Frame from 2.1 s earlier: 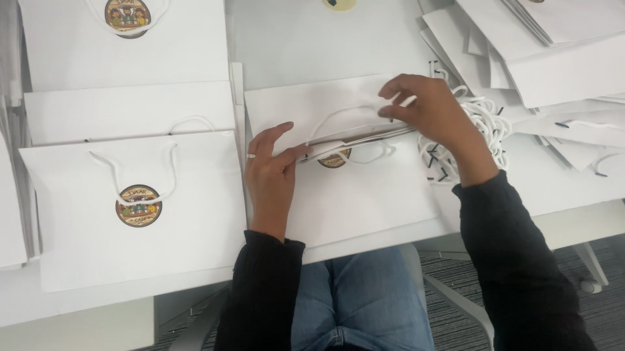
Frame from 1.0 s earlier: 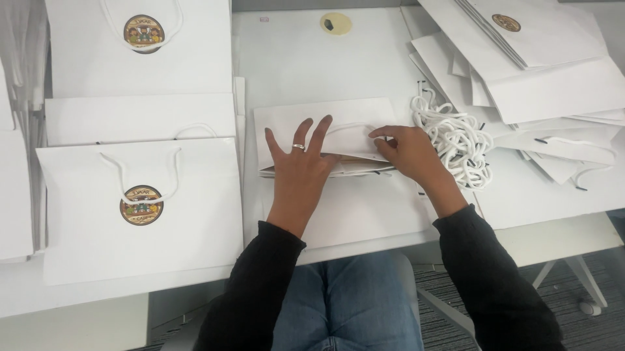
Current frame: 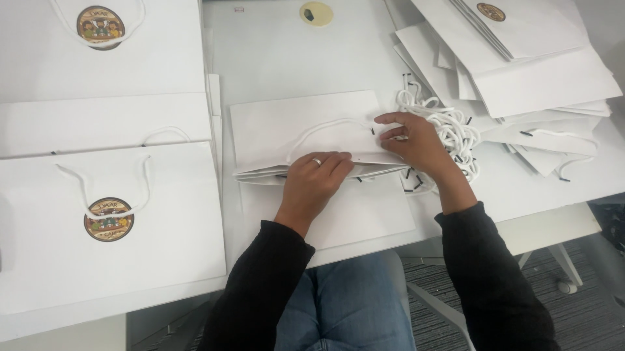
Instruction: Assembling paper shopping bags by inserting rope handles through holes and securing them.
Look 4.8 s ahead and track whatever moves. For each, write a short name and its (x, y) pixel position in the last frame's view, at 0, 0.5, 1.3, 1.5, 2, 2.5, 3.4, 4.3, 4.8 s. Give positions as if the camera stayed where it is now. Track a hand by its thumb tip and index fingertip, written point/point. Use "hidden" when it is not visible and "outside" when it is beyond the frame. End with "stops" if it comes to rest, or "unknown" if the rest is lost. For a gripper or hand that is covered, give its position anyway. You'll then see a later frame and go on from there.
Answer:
white rope handle: (330, 123) (339, 121) (358, 135) (358, 134) (357, 137) (358, 137) (359, 127) (361, 130) (360, 145)
left hand: (340, 165)/(345, 165) (344, 162)/(349, 139) (343, 162)/(346, 144) (337, 160)/(352, 149) (338, 159)/(349, 149) (341, 159)/(343, 150) (343, 160)/(344, 150) (341, 158)/(342, 148) (333, 154)/(341, 149)
right hand: (383, 140)/(379, 118) (372, 134)/(369, 131) (365, 139)/(358, 139) (366, 137)/(362, 134) (367, 141)/(358, 140) (362, 142)/(359, 139) (362, 138)/(363, 128) (364, 141)/(361, 126) (367, 155)/(351, 131)

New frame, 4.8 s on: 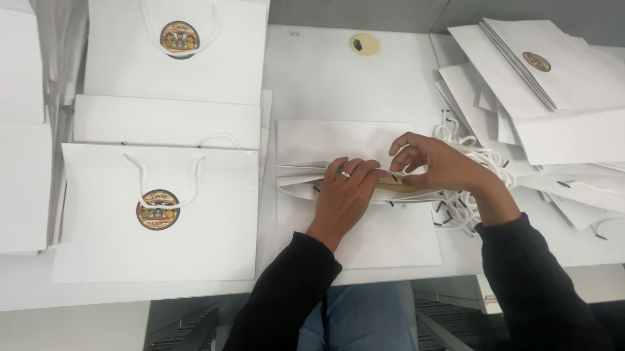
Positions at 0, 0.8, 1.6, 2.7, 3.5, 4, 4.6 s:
white paper bag with round logo: (356, 193) (353, 193) (353, 191) (352, 191) (353, 198) (357, 212) (375, 204)
white rope handle: (398, 172) hidden (387, 170) (375, 116) (173, 17) stops
left hand: (372, 177)/(379, 173) (370, 176)/(376, 169) (369, 175)/(376, 169) (368, 175)/(371, 170) (349, 172)/(324, 145) (336, 220)/(306, 191) (318, 215)/(323, 191)
right hand: (403, 182)/(390, 158) (394, 172)/(393, 170) (391, 180)/(391, 167) (379, 119)/(378, 105) (399, 224)/(418, 208) (402, 222)/(428, 203) (434, 222)/(445, 215)

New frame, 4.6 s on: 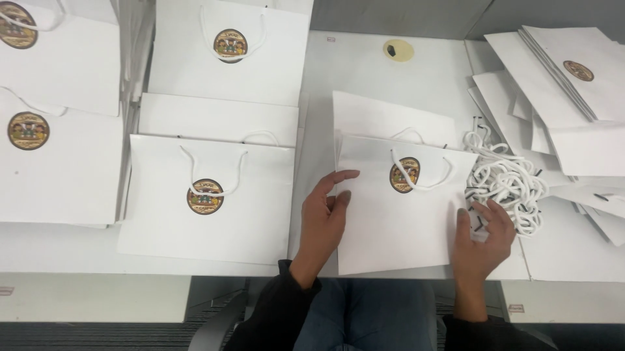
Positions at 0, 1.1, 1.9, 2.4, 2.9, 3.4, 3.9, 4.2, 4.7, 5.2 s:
white paper bag with round logo: (402, 190) (244, 72) (239, 70) (231, 72) (223, 86) stops
white paper bag with round logo: (586, 75) (586, 75) (586, 75) (586, 75) (586, 75) (595, 74) (553, 85) (524, 93) (432, 156) (355, 162)
left hand: (346, 198)/(352, 176) (185, 76)/(170, 48) (194, 64)/(167, 41) (201, 70)/(165, 35) (257, 149)/(223, 120) (275, 164)/(245, 136) (274, 168)/(244, 141) (272, 168)/(244, 144) (298, 144)/(274, 113) (317, 183)/(317, 172)
right hand: (461, 213)/(472, 207) (309, 105)/(322, 87) (283, 104)/(314, 85) (318, 105)/(344, 83) (547, 75)/(600, 49) (566, 100)/(583, 110) unknown

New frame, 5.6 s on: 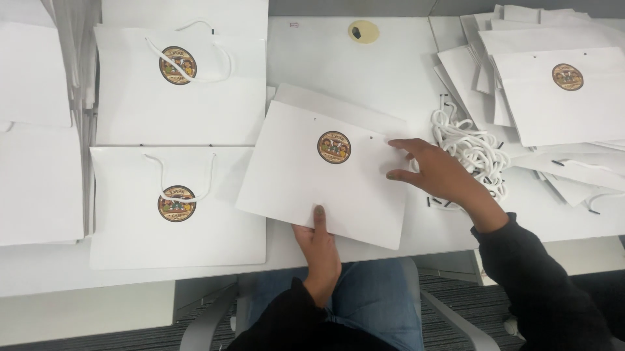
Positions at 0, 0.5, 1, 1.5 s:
white paper bag with round logo: (327, 168) (342, 168) (351, 163) (354, 160)
left hand: (320, 208)/(310, 195) (346, 225)/(344, 216) (358, 222)/(372, 229) (317, 197)/(317, 186)
right hand: (389, 180)/(389, 147) (390, 182)/(396, 152) (398, 171)/(400, 147) (402, 170)/(402, 147)

